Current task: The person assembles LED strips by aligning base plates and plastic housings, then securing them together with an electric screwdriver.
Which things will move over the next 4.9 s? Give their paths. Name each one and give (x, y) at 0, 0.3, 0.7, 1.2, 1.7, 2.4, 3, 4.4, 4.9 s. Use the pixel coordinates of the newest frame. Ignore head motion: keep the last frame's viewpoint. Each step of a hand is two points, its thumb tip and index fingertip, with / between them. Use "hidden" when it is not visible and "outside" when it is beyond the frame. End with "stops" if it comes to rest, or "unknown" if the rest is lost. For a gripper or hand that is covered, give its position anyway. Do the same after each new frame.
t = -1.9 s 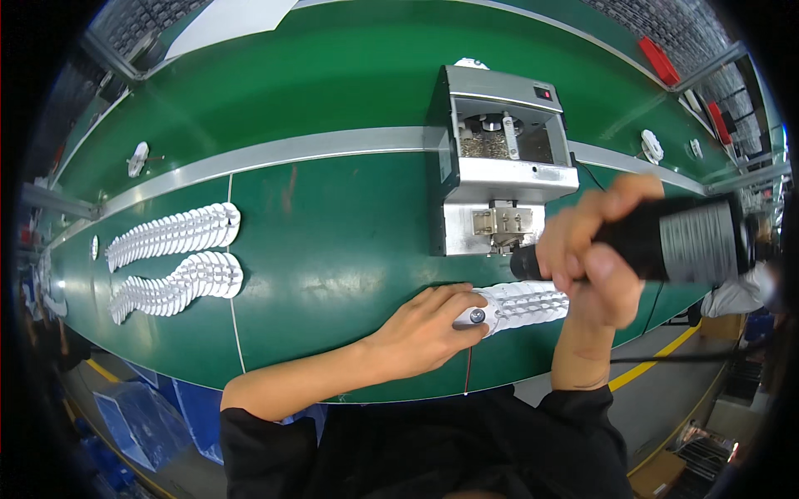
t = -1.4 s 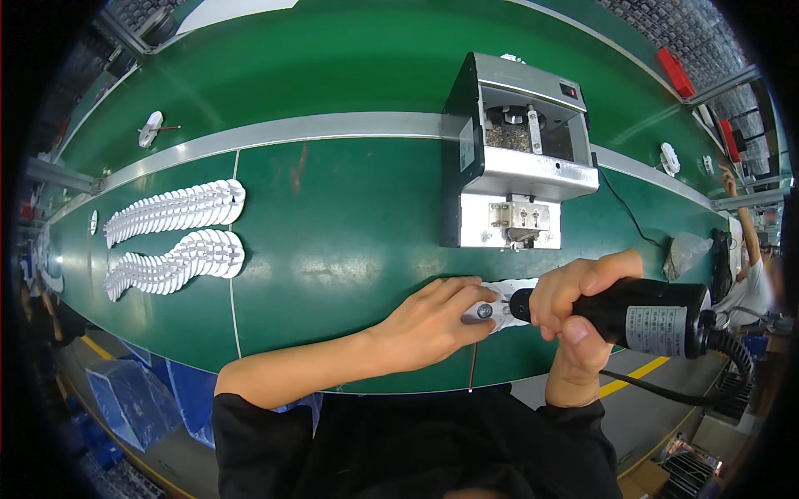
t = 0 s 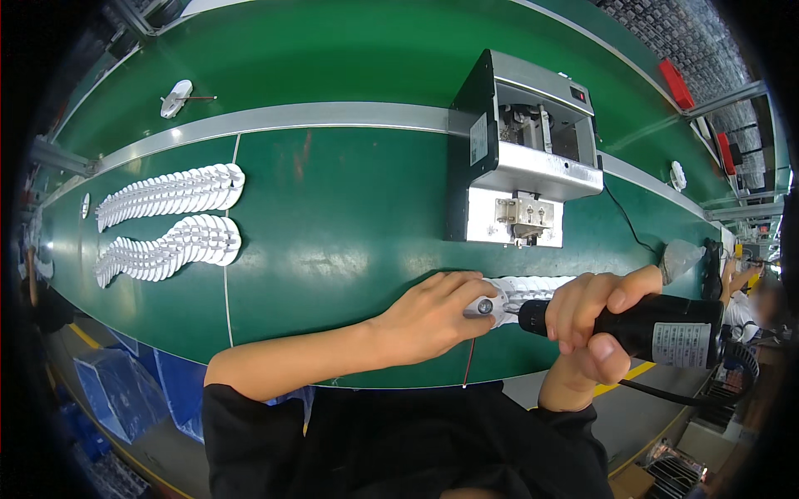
black electric screwdriver: (624, 326) (612, 335) (601, 363) (654, 337) (654, 343) (660, 351) (667, 353) (684, 240) (665, 205)
white plastic housing with wire: (482, 304) (482, 305) (483, 305) (412, 213) (521, 46) stops
white plastic housing with wire: (176, 99) (176, 99) (176, 99) (176, 99) (226, 80) (418, 280) (512, 305) (496, 306) (475, 301)
left hand: (474, 330)/(490, 320) (472, 331)/(488, 321) (465, 340)/(489, 323) (387, 235)/(420, 172) (227, 105)/(211, 71) (375, 303)/(421, 262) (479, 333)/(491, 321) (473, 327)/(481, 318) (460, 326)/(464, 320)
right hand: (597, 347)/(624, 292) (570, 353)/(598, 307) (537, 372)/(573, 338) (618, 366)/(655, 315) (605, 367)/(639, 317) (599, 372)/(633, 329) (609, 373)/(631, 334) (651, 236)/(668, 165) (615, 201)/(630, 160)

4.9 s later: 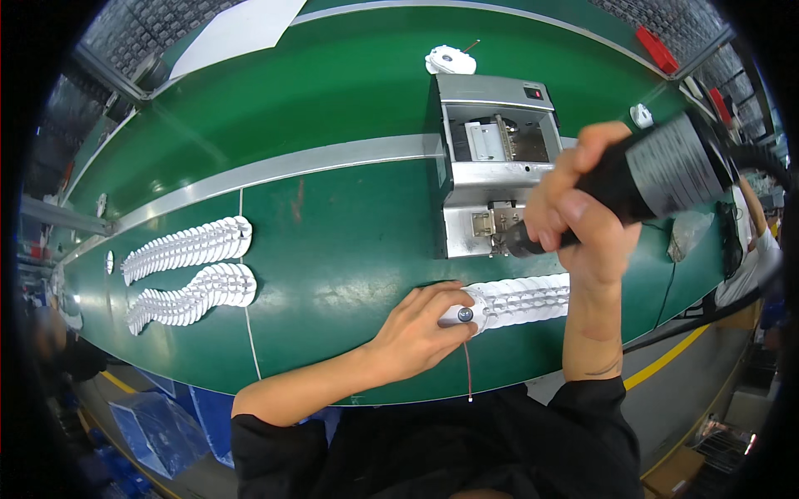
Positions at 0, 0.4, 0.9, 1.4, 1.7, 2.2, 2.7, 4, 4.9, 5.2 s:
black electric screwdriver: (624, 187) (585, 293) (570, 316) (647, 248) (622, 197) (670, 208) (697, 165) (630, 207) (675, 121) (692, 177)
right hand: (565, 197)/(579, 149) (539, 318)/(566, 255) (499, 331)/(529, 285) (645, 257)/(655, 163) (592, 203)/(596, 132) (714, 211)/(710, 132) (758, 171)/(748, 110) (622, 211)/(625, 132) (708, 105)/(694, 68) (744, 173)/(734, 104)

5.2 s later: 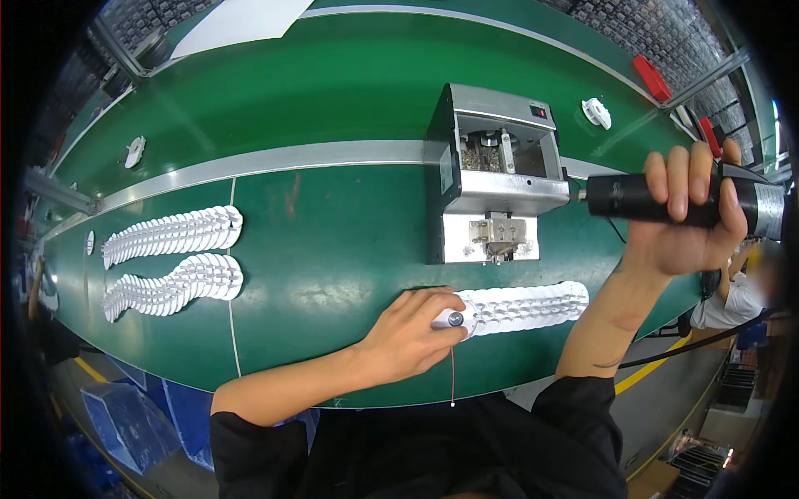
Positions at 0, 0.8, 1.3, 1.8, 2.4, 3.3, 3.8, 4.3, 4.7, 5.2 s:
black electric screwdriver: (684, 200) (622, 228) (579, 319) (571, 361) (632, 309) (638, 324) (633, 325) (642, 328) stops
white plastic housing with wire: (453, 318) (456, 318) (451, 319) (451, 319) (441, 328) (453, 75) stops
white plastic housing with wire: (135, 152) (135, 152) (135, 152) (135, 152) (135, 152) (194, 123) (250, 116) (402, 297) (467, 313) (493, 310)
left hand: (447, 344)/(461, 335) (448, 344)/(462, 334) (454, 344)/(463, 336) (448, 353)/(465, 337) (427, 347)/(458, 318) (206, 135)/(173, 106) (230, 111)/(228, 104) (359, 301)/(368, 283) (430, 343)/(444, 332) (452, 344)/(472, 332)
right hand: (732, 198)/(729, 137) (584, 237)/(595, 185) (543, 344)/(568, 288) (505, 376)/(538, 338) (638, 340)/(666, 276) (600, 359)/(621, 304) (601, 352)/(623, 301) (595, 357)/(622, 302) (586, 363)/(616, 307) (582, 365)/(612, 312)

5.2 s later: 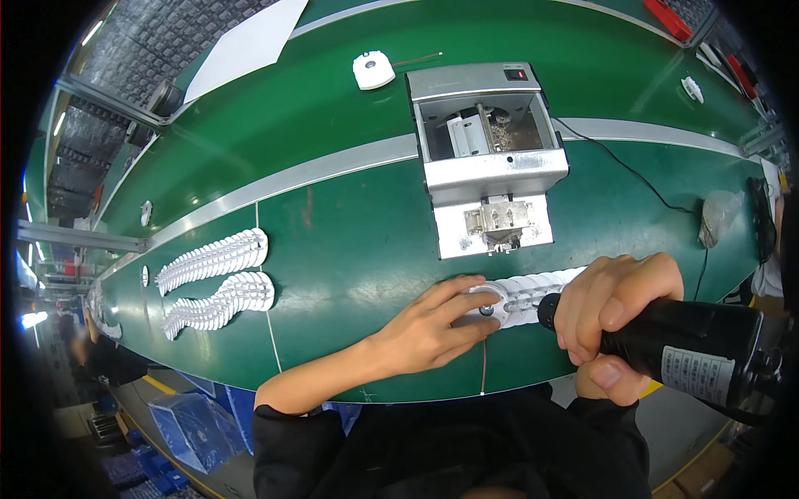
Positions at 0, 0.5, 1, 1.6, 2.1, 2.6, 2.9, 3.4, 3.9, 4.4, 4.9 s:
black electric screwdriver: (655, 339) (661, 307) (609, 165) (589, 302) (584, 305) (607, 277) (612, 183) (579, 304) (565, 343) (558, 352) (637, 327)
white plastic housing with wire: (482, 308) (482, 307) (480, 309) (477, 309) (481, 308) (483, 308) (478, 305) (480, 305) (484, 306) (486, 301) (378, 233)
left hand: (475, 337)/(492, 325) (475, 339)/(496, 326) (483, 335)/(498, 326) (487, 336)/(499, 325) (488, 337)/(500, 326) (483, 337)/(500, 325) (477, 333)/(491, 323) (477, 333)/(493, 322) (480, 335)/(494, 323) (475, 342)/(491, 323) (369, 272)/(373, 219)
right hand: (577, 375)/(609, 313) (603, 343)/(644, 254) (549, 178)/(553, 102) (540, 327)/(580, 256) (518, 320)/(542, 269) (569, 302)/(596, 201) (574, 190)/(578, 94) (539, 325)/(581, 248) (507, 358)/(542, 306) (499, 362)/(524, 321) (606, 357)/(649, 290)

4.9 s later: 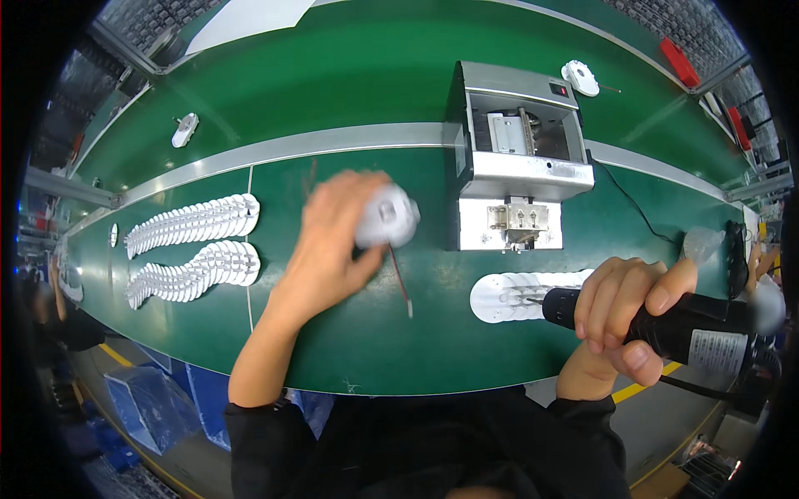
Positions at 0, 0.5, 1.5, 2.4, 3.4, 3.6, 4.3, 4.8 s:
black electric screwdriver: (652, 324) (650, 325) (651, 324) (658, 327) (662, 312) (672, 258) (612, 292) (588, 294)
white plastic housing with wire: (386, 216) (422, 94) stops
white plastic housing with wire: (185, 130) (185, 130) (244, 88) (490, 303) (511, 296) (505, 297) (462, 299) (460, 297)
left hand: (371, 255)/(389, 201) (354, 217)/(347, 157) (227, 101)/(229, 99) (450, 330)/(467, 316) (481, 329)/(500, 316) (483, 326)/(495, 317) (468, 328)/(481, 320) (466, 331)/(481, 322)
right hand: (623, 350)/(664, 294) (614, 354)/(647, 295) (610, 350)/(637, 290) (592, 349)/(625, 291) (609, 329)/(643, 261) (624, 259)/(652, 186) (561, 310)/(599, 245) (530, 307)/(568, 254)

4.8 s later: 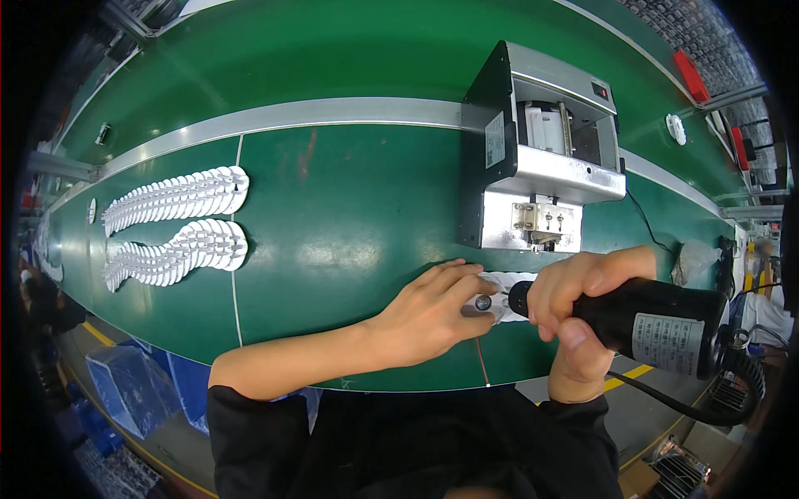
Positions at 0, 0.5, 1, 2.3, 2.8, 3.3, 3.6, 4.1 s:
black electric screwdriver: (622, 317) (611, 316) (692, 246) (633, 340) (606, 382) (635, 364) (670, 326) (641, 304)
white plastic housing with wire: (479, 302) (476, 300) (479, 299) (481, 301) (482, 301) (487, 300) (461, 318) (364, 88)
left hand: (468, 328)/(484, 320) (470, 327)/(484, 319) (471, 326)/(486, 318) (471, 326)/(484, 318) (469, 334)/(489, 319) (467, 336)/(488, 319) (441, 336)/(485, 299) (343, 165)/(347, 85)
right hand: (564, 325)/(604, 272) (541, 329)/(575, 278) (680, 242)/(701, 156) (594, 354)/(636, 294) (534, 376)/(580, 344) (596, 390)/(649, 331) (649, 346)/(685, 288) (594, 316)/(625, 271)

